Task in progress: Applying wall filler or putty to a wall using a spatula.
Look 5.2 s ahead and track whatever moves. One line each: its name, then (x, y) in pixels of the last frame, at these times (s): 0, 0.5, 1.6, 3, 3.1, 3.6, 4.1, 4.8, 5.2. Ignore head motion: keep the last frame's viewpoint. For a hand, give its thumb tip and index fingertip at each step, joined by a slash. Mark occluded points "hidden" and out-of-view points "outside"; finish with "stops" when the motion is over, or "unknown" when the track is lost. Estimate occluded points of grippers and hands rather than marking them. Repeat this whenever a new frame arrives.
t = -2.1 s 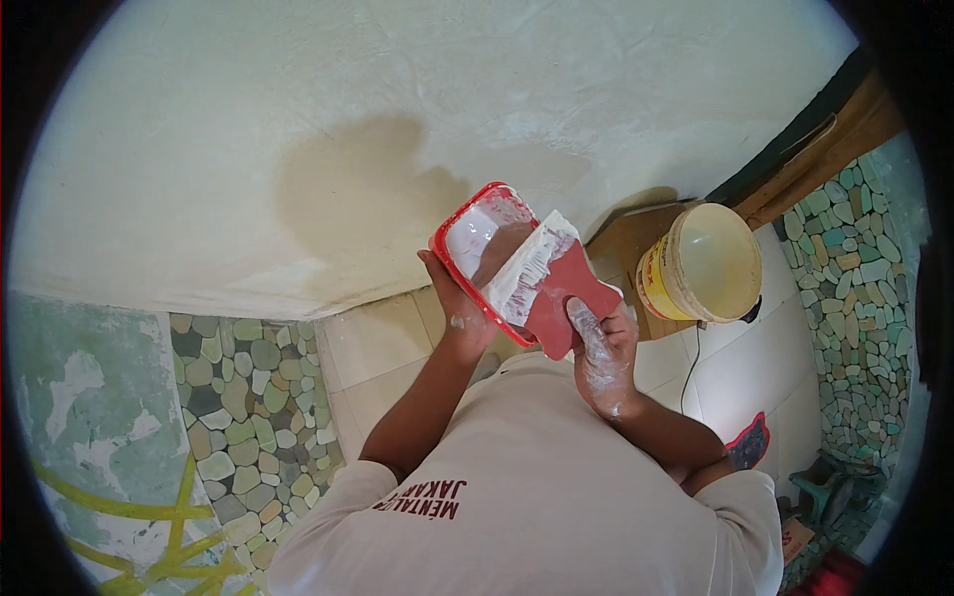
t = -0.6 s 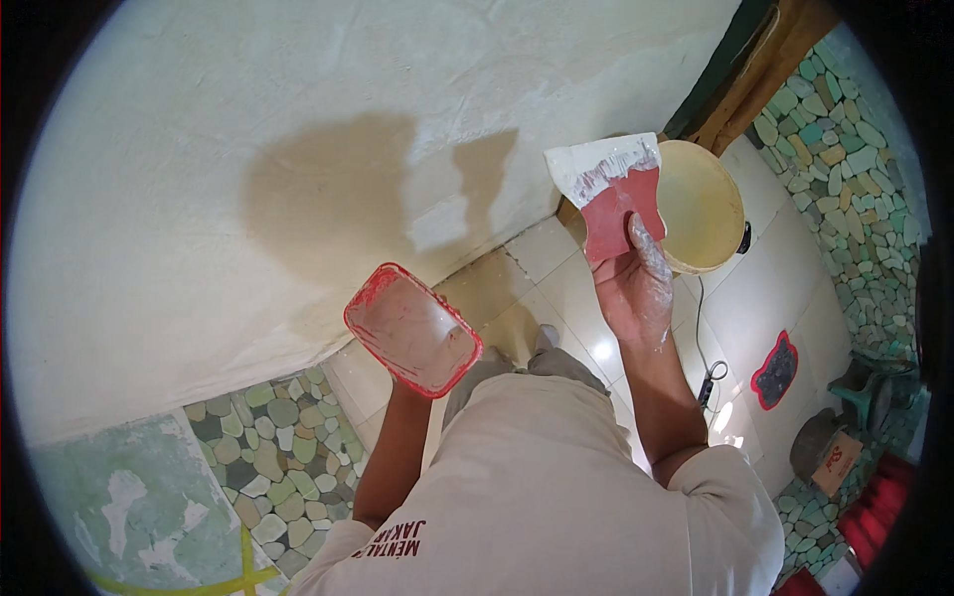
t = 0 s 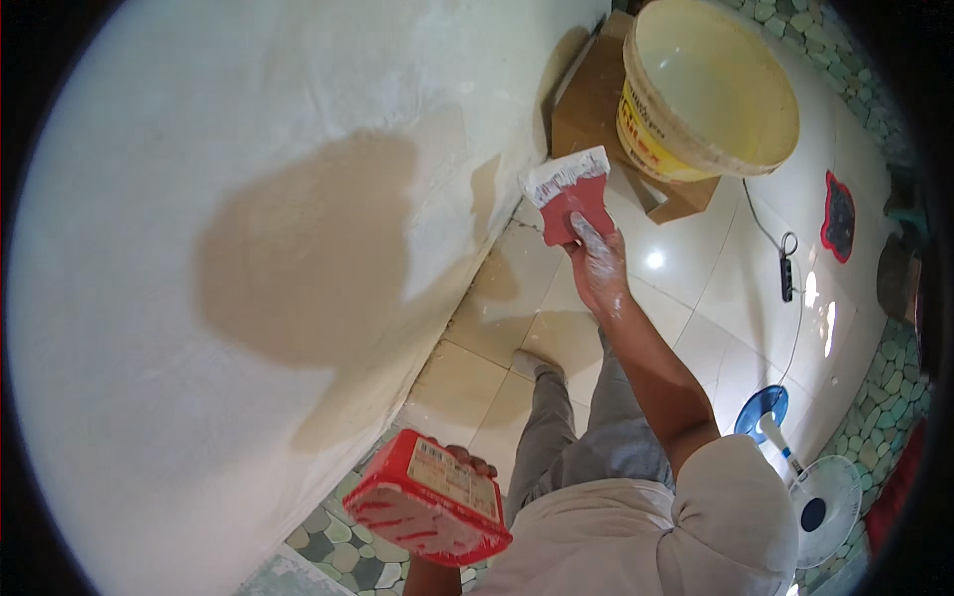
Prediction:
red plastic putty tub: (428, 501) (406, 520) (425, 517) (429, 521) (429, 522) (429, 524) (431, 524) (418, 524) (407, 520)
red plastic spatula: (571, 195) (387, 206) (371, 250) (455, 214) (478, 193) (376, 241) (434, 263) (371, 290) (443, 237)
left hand: (405, 486)/(435, 444) (395, 500)/(411, 476) (418, 501)/(438, 467) (423, 508)/(441, 471) (423, 509)/(439, 474) (426, 516)/(443, 484) (423, 512)/(440, 477) (412, 514)/(430, 485) (398, 510)/(417, 478)
right hand: (572, 215)/(572, 194) (397, 236)/(407, 193) (388, 272)/(379, 246) (461, 241)/(459, 214) (475, 219)/(472, 194) (388, 275)/(382, 245) (430, 276)/(416, 253) (388, 310)/(376, 289) (453, 267)/(450, 248)

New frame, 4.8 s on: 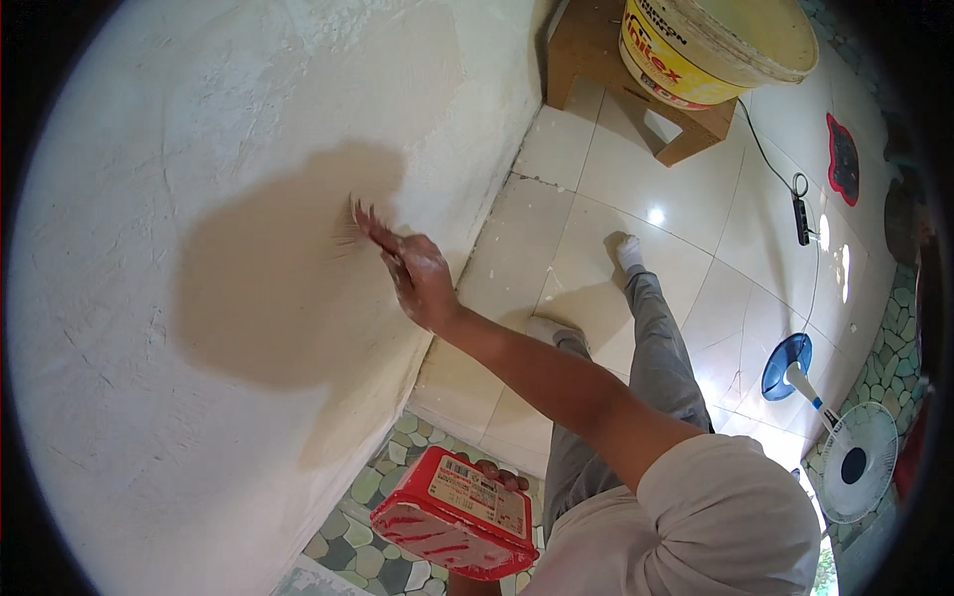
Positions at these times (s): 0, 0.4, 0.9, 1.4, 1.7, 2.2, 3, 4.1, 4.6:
red plastic putty tub: (456, 516) (441, 512) (440, 510) (438, 509) (437, 509) (435, 507) (452, 509) (431, 513) (403, 562)
red plastic spatula: (373, 228) (455, 159) (397, 168) (380, 275) (446, 155) (382, 228) (472, 117) (496, 349) outside
left hand: (448, 504)/(466, 464) (429, 500)/(448, 457) (434, 502)/(451, 459) (429, 500)/(449, 457) (427, 497)/(446, 457) (428, 498)/(447, 457) (439, 500)/(457, 456) (401, 526)/(400, 484) (358, 576)/(347, 539)
right hand: (395, 251)/(379, 224) (470, 194)/(464, 172) (407, 202)/(409, 177) (405, 293)/(393, 270) (454, 190)/(453, 163) (392, 251)/(392, 227) (469, 124)/(465, 115) (506, 372)/(494, 349) outside

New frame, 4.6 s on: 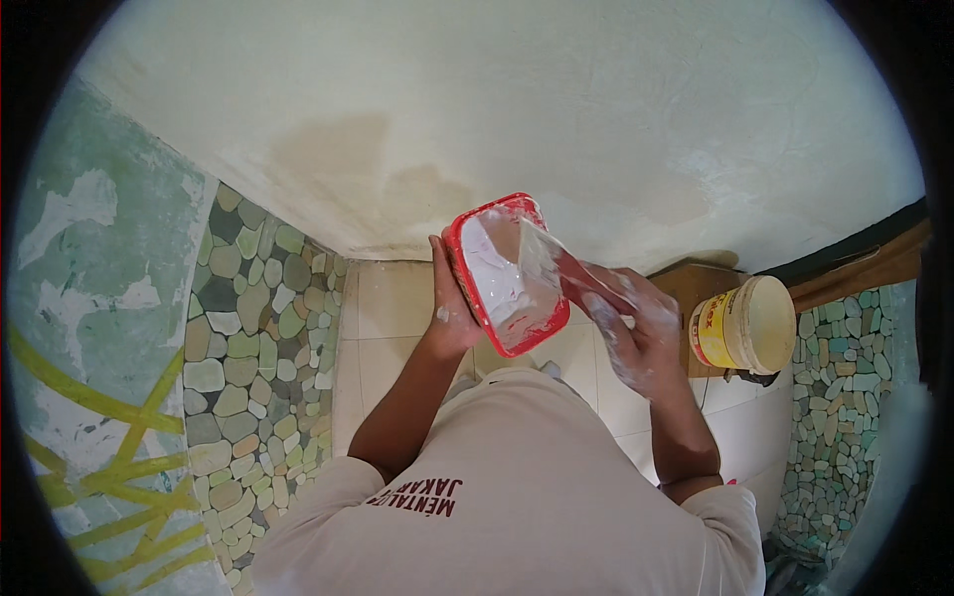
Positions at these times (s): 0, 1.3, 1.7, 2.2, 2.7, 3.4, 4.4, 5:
red plastic spatula: (555, 265) (539, 287) (544, 290) (559, 296) (572, 275) (565, 276) (554, 324) (560, 304)
left hand: (426, 237)/(501, 221) (431, 227)/(501, 224) (424, 231)/(491, 216) (418, 230)/(484, 209) (421, 233)/(503, 223) (425, 231)/(485, 215) (440, 240)/(505, 226) (457, 241)/(533, 232)
right hand: (596, 296)/(591, 263) (566, 306)/(560, 284) (575, 319)/(563, 292) (571, 313)/(566, 301) (609, 293)/(599, 279) (594, 299)/(592, 286) (608, 338)/(588, 313) (613, 298)/(579, 258)

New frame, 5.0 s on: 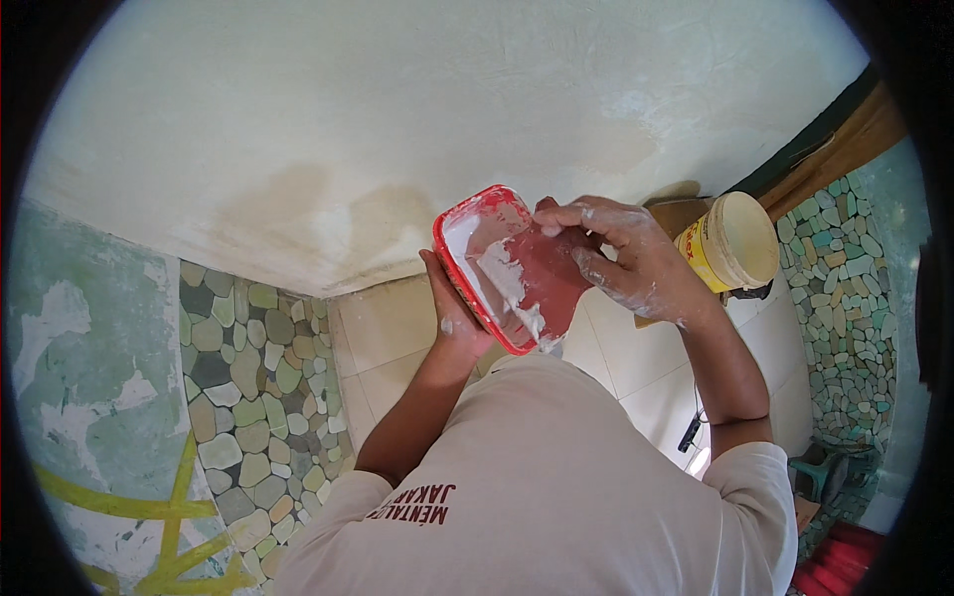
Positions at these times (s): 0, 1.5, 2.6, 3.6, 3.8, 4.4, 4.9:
red plastic putty tub: (495, 265) (512, 271) (488, 285) (445, 294) (441, 295) (479, 264) (559, 218)
red plastic spatula: (537, 276) (532, 266) (524, 295) (505, 305) (501, 301) (537, 270) (626, 221)
left hand: (420, 246)/(491, 216) (430, 254)/(485, 227) (395, 284)/(449, 237) (361, 302)/(418, 253) (357, 304)/(411, 258) (422, 255)/(473, 229) (528, 187)/(571, 187)
right hand: (587, 254)/(542, 225) (566, 279)/(565, 263) (557, 322)/(550, 305) (535, 326)/(533, 306) (535, 322)/(533, 304) (559, 286)/(557, 273) (637, 242)/(635, 230)

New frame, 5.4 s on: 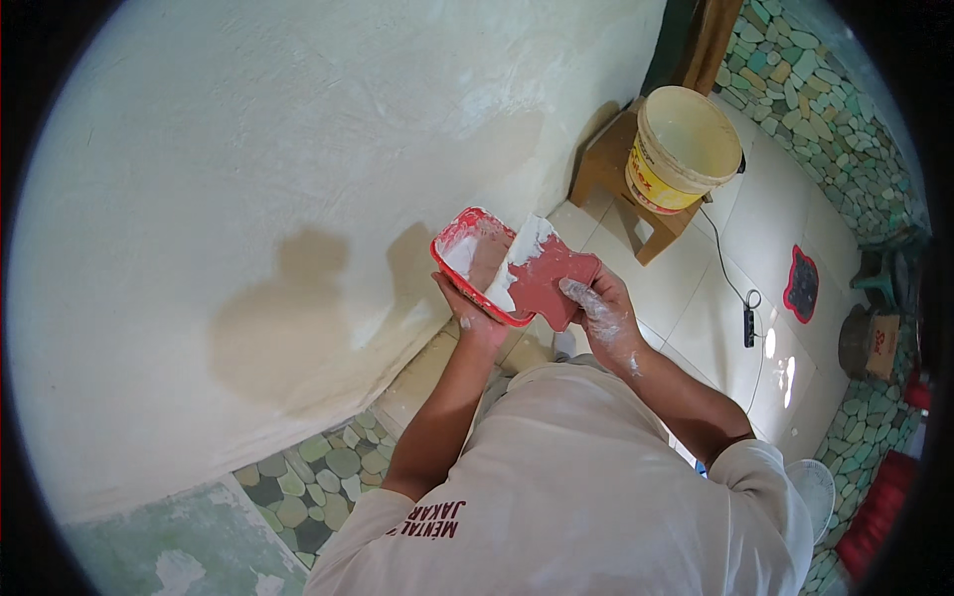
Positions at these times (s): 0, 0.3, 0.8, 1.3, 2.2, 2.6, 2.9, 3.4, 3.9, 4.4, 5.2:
red plastic putty tub: (481, 265) (480, 256) (482, 278) (436, 328) (432, 353) (457, 371) (445, 373) (455, 370) (458, 369) stops
red plastic spatula: (543, 273) (534, 275) (561, 241) (554, 213) (551, 224) (547, 203) (484, 177) (537, 189) (479, 197) (532, 194) (485, 205)
left hand: (430, 271)/(474, 237) (422, 263)/(473, 235) (464, 266)/(486, 250) (421, 312)/(452, 306) (416, 336)/(453, 324) (448, 352)/(481, 354) (441, 355)/(471, 355) (450, 351)/(480, 355) (456, 350)/(487, 357) (456, 350)/(488, 358) (451, 344)/(491, 353)
right hand: (565, 280)/(559, 267) (561, 281)/(557, 271) (580, 261)/(578, 243) (562, 224)/(563, 215) (555, 234)/(556, 227) (535, 208)/(540, 201) (482, 205)/(484, 189) (532, 202)/(536, 194) (482, 210)/(481, 199) (533, 201)/(531, 194) (489, 220)/(489, 206)

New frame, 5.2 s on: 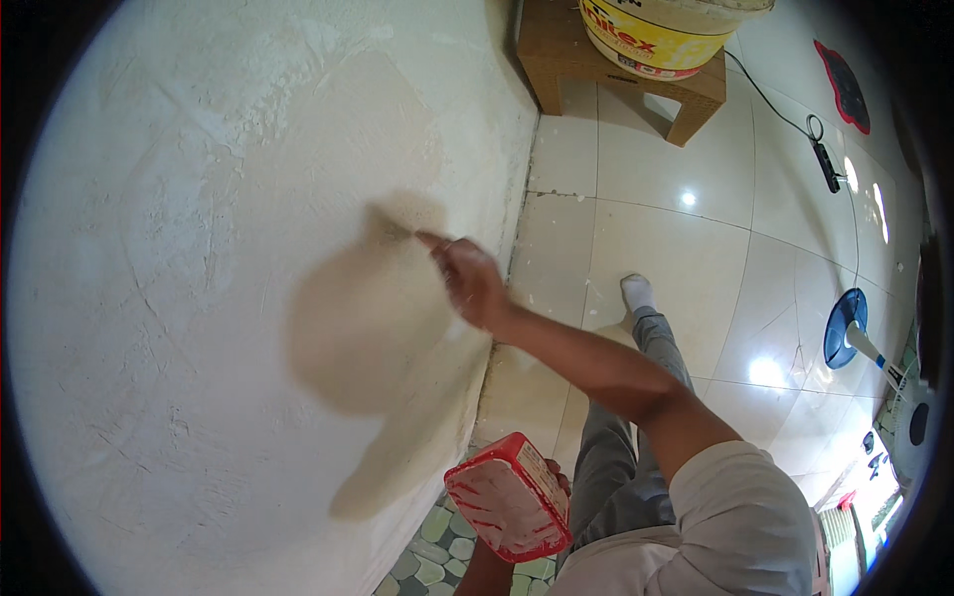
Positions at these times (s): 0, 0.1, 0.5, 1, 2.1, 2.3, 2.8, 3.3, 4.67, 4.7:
red plastic putty tub: (508, 498) (505, 500) (507, 501) (506, 507) (513, 502) (514, 502) (511, 501) (513, 506) (512, 531) (512, 529)
red plastic spatula: (417, 237) (452, 173) (416, 163) (472, 144) (476, 119) (438, 142) (409, 268) (444, 116) (388, 295) (433, 306)
left hand: (483, 470)/(541, 461) (481, 474)/(537, 461) (487, 476)/(537, 462) (485, 482)/(535, 471) (486, 482)/(538, 468) (491, 480)/(541, 470) (488, 477)/(537, 465) (487, 492)/(536, 468) (470, 513)/(528, 484) (470, 516)/(529, 488)
right hand: (439, 252)/(424, 234) (467, 206)/(456, 189) (429, 185)/(421, 166) (486, 160)/(481, 147) (493, 141)/(478, 120) (456, 171)/(445, 150) (450, 289)/(431, 266) (455, 131)/(452, 115) (386, 261)/(366, 227) (445, 294)/(420, 254)

